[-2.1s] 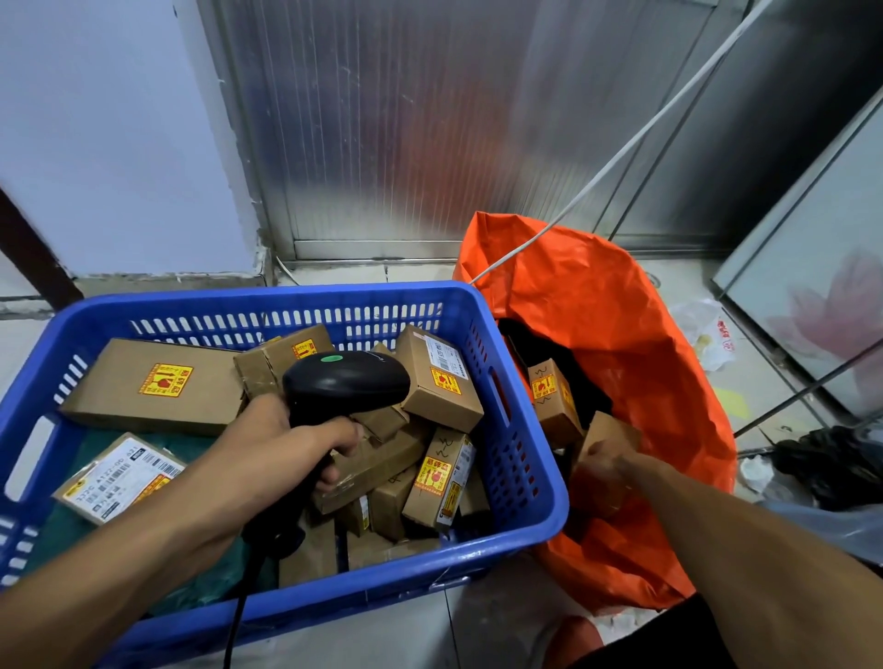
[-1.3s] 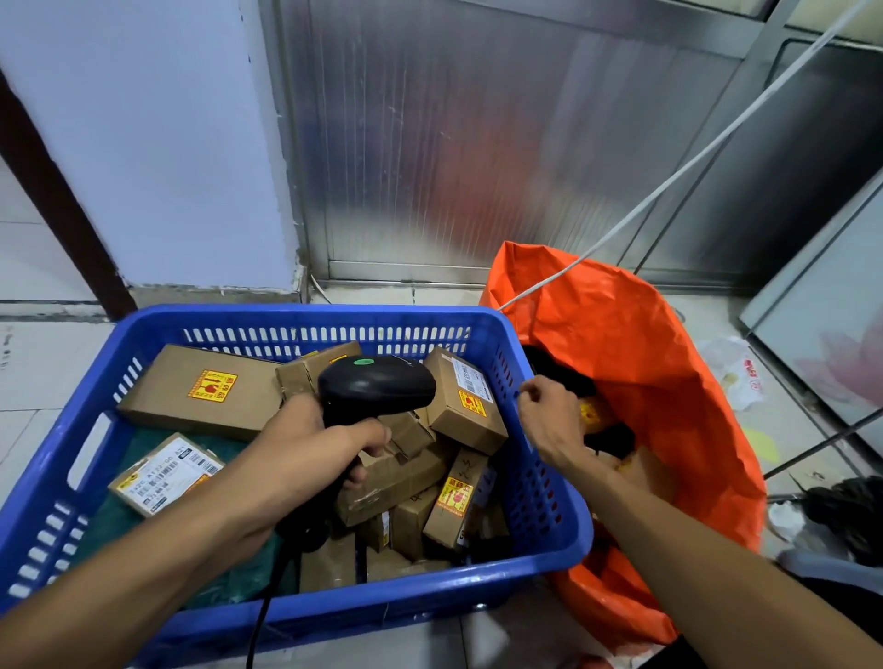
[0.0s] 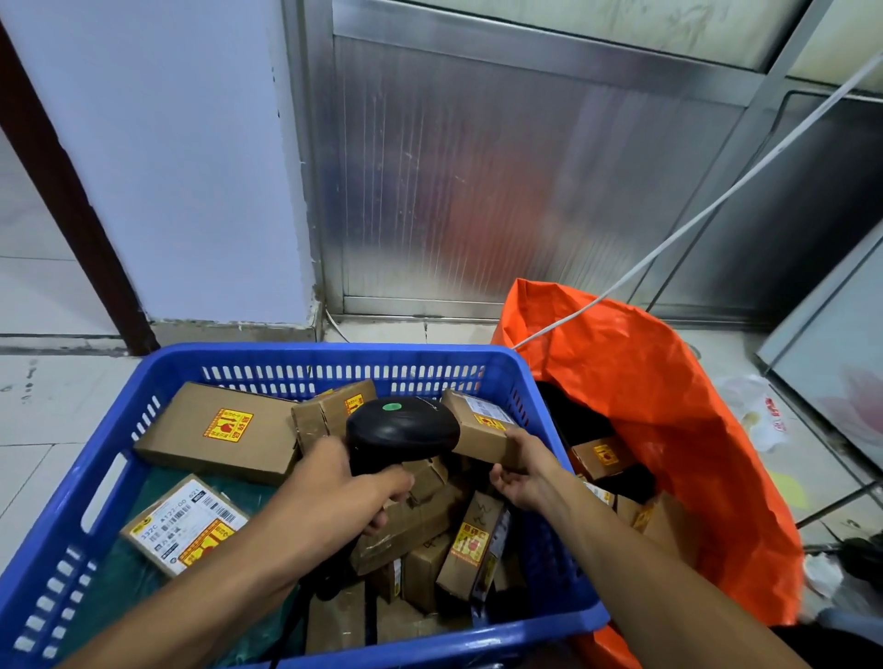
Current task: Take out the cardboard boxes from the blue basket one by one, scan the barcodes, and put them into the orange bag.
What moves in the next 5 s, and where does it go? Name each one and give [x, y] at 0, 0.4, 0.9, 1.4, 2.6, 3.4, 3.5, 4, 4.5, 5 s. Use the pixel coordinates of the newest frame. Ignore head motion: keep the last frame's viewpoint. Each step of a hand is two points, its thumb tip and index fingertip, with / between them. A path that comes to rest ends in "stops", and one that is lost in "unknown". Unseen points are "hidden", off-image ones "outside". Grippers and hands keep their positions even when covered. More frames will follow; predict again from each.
black barcode scanner: [397, 433] [393, 431] [392, 431] [397, 435] [364, 405] [360, 403] [360, 402] [360, 406] stops
wide cardboard box with white label and yellow sticker: [481, 426] [486, 425] [500, 419] [497, 411] [434, 430] [433, 430] [434, 430] [434, 429] [436, 428] [473, 400]
left hand: [403, 472]/[405, 482] [399, 472]/[401, 473] [399, 471]/[401, 472] [402, 478]/[407, 473] [364, 440]/[364, 445] [361, 440]/[358, 450] [359, 438]/[358, 450] [362, 440]/[358, 452] stops
right hand: [496, 431]/[502, 448] [498, 421]/[506, 435] [517, 409]/[527, 417] [519, 422]/[532, 412] [456, 442]/[472, 423] [454, 444]/[469, 427] [454, 444]/[470, 426] [455, 442]/[471, 422] [457, 443]/[473, 424] [505, 414]/[511, 403]

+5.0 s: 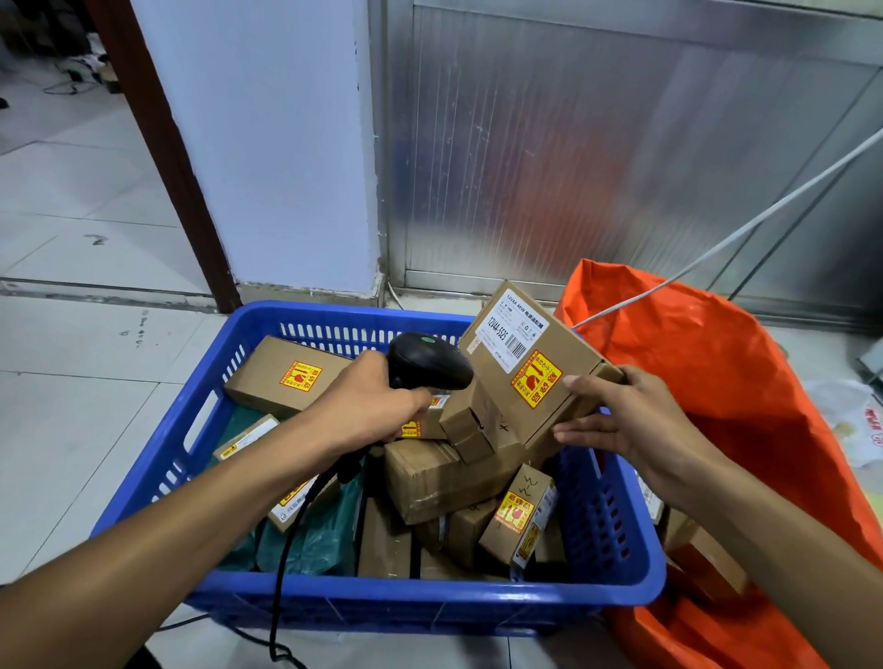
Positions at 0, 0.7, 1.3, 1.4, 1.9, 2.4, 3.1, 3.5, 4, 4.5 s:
black barcode scanner: [425, 364] [428, 368] [431, 371] [432, 371] [435, 375] [432, 375] [435, 378] [439, 382] [429, 376] [422, 369]
wide cardboard box with white label and yellow sticker: [531, 364] [644, 345] [703, 379] [710, 386] [718, 440] [707, 471] [704, 481] [630, 411] stops
left hand: [424, 397]/[422, 406] [422, 402]/[421, 410] [429, 405]/[428, 410] [430, 406]/[430, 409] [434, 411]/[433, 412] [427, 414]/[426, 419] [431, 414]/[433, 419] [436, 418]/[440, 415] [423, 411]/[421, 415] [416, 402]/[417, 408]
right hand: [562, 381]/[568, 373] [668, 368]/[690, 353] [741, 387]/[748, 380] [747, 394]/[750, 390] [747, 447]/[754, 442] [727, 479]/[731, 480] [713, 495]/[714, 500] [708, 492]/[707, 506] [647, 418]/[647, 423] [504, 408]/[519, 391]

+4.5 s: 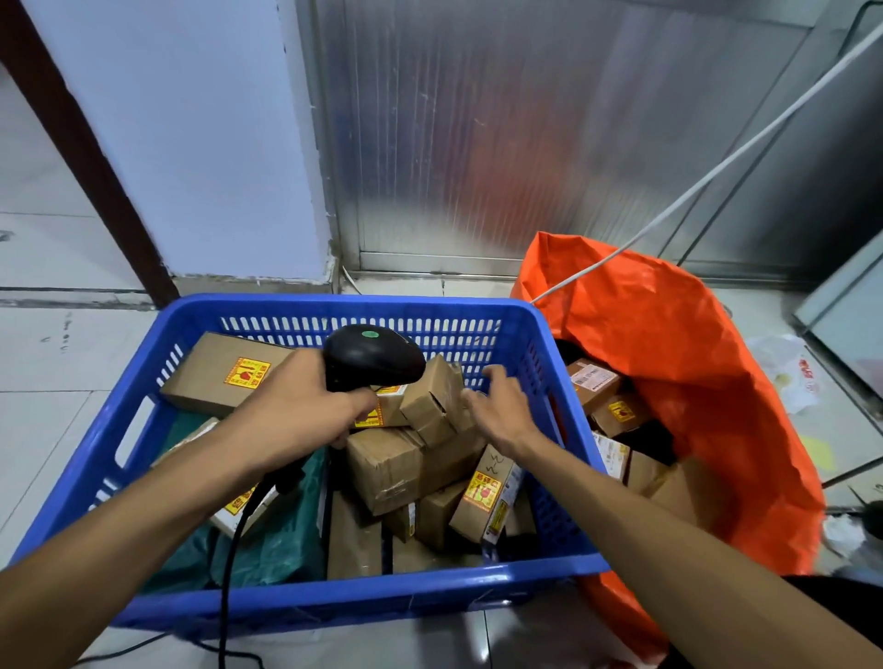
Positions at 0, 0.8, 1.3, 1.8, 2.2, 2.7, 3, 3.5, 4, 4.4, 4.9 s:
black barcode scanner: [370, 359] [372, 358] [377, 360] [379, 360] [374, 358] [376, 356] [385, 360] stops
taped cardboard box with white label: [436, 400] [434, 399] [451, 401] [450, 398] [452, 379] [462, 369] [481, 344] stops
left hand: [365, 394]/[367, 400] [368, 394]/[365, 403] [373, 397]/[370, 402] [373, 395]/[371, 397] [375, 391]/[373, 391] [382, 390]/[377, 393] [386, 394]/[386, 388] [397, 391]/[386, 397] [389, 386]/[381, 404] [391, 389]/[383, 401] [391, 393]/[387, 396]
right hand: [465, 390]/[480, 371] [421, 397]/[452, 392] [458, 381]/[456, 401] [477, 376]/[465, 394] [481, 368]/[463, 380] [510, 364]/[479, 378] [531, 343]/[494, 355] [529, 338]/[491, 349] [522, 341]/[487, 354] stops

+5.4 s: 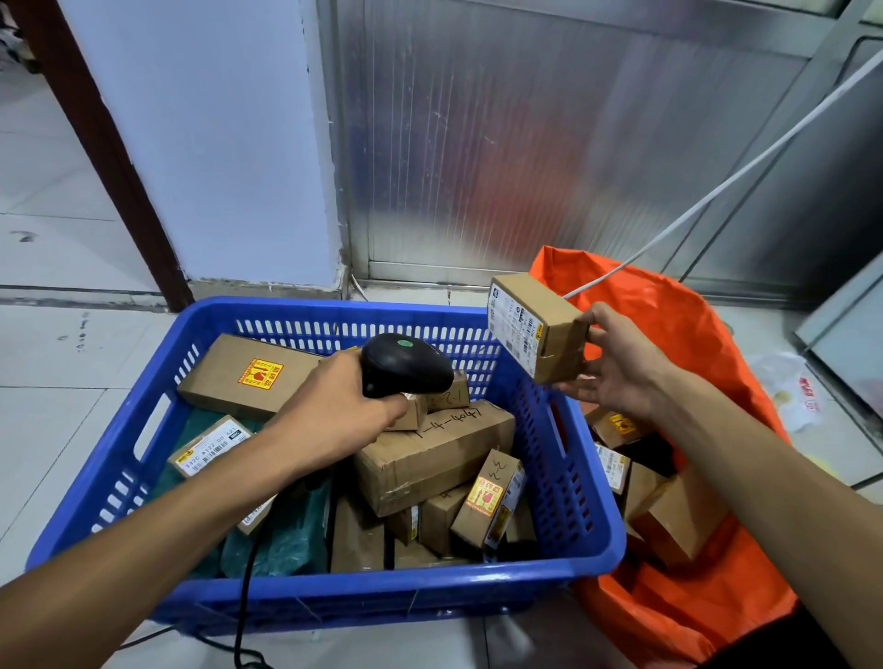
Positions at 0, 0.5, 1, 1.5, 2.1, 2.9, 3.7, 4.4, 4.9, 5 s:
taped cardboard box with white label: [535, 327] [610, 335] [657, 391] [631, 435] [610, 443] [613, 468] stops
narrow cardboard box with yellow stickers: [488, 501] [488, 501] [488, 501] [488, 501] [488, 501] [485, 500] [483, 534] [474, 520] [467, 486] [467, 476]
left hand: [402, 399]/[404, 381] [404, 407]/[407, 389] [413, 408]/[417, 388] [407, 411]/[405, 398] [406, 403]/[400, 400] [401, 401]/[400, 390] [411, 403]/[412, 396] stops
right hand: [573, 328]/[554, 337] [629, 336]/[611, 343] [671, 382]/[661, 396] [638, 426]/[635, 439] [616, 475]/[620, 484] [495, 461]/[485, 439] [516, 521]/[493, 476] [482, 508]/[486, 476] [476, 460]/[478, 427] [478, 453]/[480, 425]

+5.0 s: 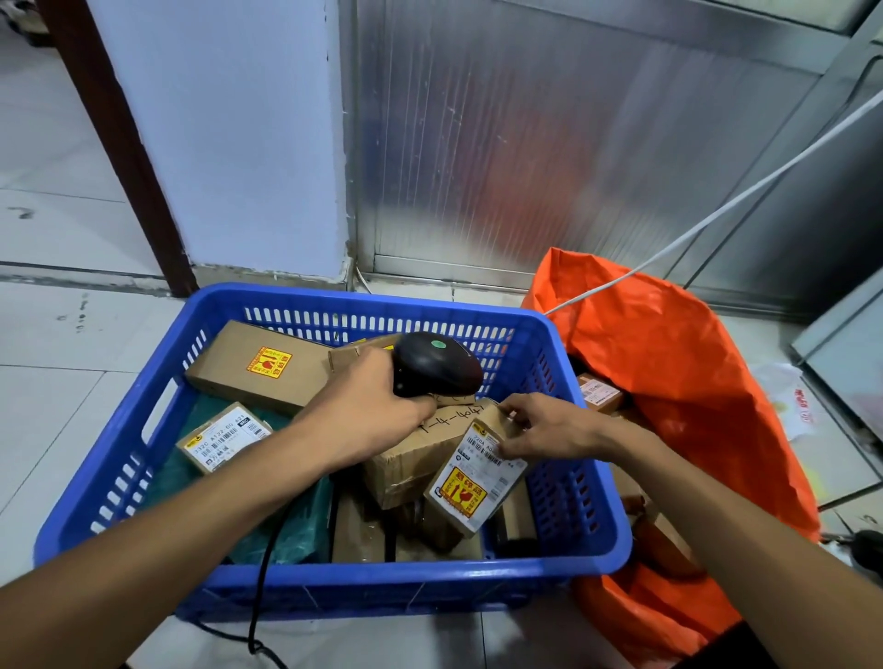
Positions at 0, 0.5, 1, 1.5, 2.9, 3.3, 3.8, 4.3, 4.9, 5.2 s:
black barcode scanner: [435, 367] [448, 371] [452, 382] [455, 381] [457, 386] [458, 388] [454, 385] [458, 392] stops
narrow cardboard box with yellow stickers: [479, 472] [515, 443] [519, 409] [525, 412] [527, 410] [529, 410] [564, 383] [666, 361] [685, 428] [690, 427]
left hand: [433, 401]/[429, 387] [444, 404]/[442, 385] [449, 414]/[450, 399] [449, 411]/[445, 405] [452, 413]/[448, 410] [453, 417]/[445, 417] [450, 418]/[445, 413] [451, 425]/[447, 423] [454, 427]/[458, 413] [455, 427]/[458, 418]
right hand: [492, 449]/[493, 422] [530, 404]/[528, 386] [523, 381]/[524, 363] [519, 383]/[521, 366] [519, 385]/[520, 367] [516, 385]/[522, 367] [559, 361]/[560, 345] [686, 346]/[690, 338] [687, 422]/[701, 410] [691, 424]/[716, 408]

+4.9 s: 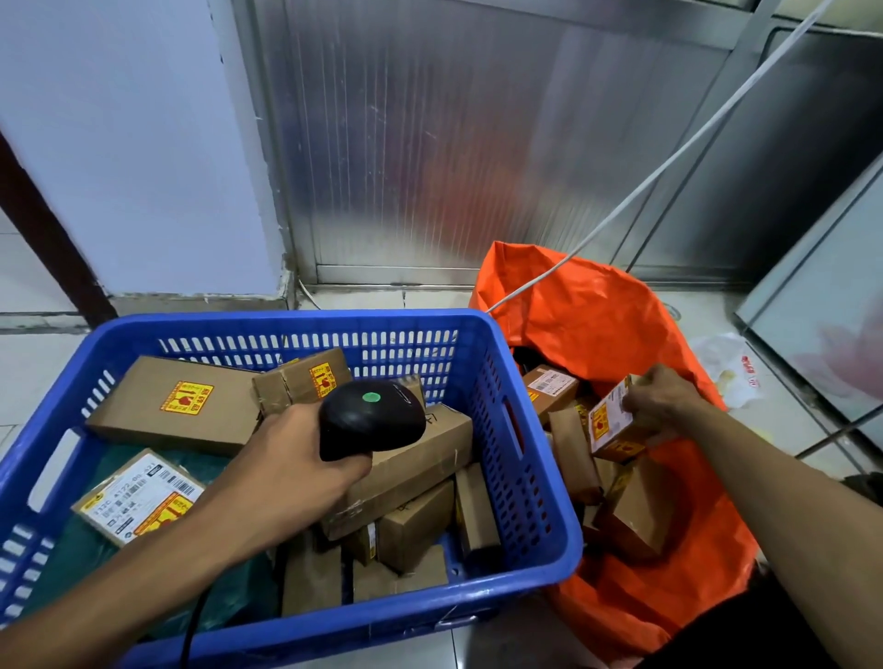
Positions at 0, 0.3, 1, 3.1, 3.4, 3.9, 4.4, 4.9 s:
black barcode scanner: [368, 421] [369, 421] [375, 423] [320, 371] [335, 368] [351, 386] [343, 390] [343, 383]
narrow cardboard box with yellow stickers: [621, 419] [629, 416] [621, 404] [601, 419] stops
small taped cardboard box with yellow sticker: [302, 382] [302, 382] [302, 382] hidden hidden hidden [411, 378] [437, 346]
left hand: [368, 455]/[368, 440] [370, 454]/[368, 445] [374, 459]/[376, 444] [322, 403]/[307, 401] [328, 402]/[324, 385] [344, 421]/[332, 401] [340, 423]/[330, 408] [336, 419]/[327, 415]
right hand: [631, 408]/[644, 394] [638, 408]/[660, 389] [636, 400]/[661, 385] unknown

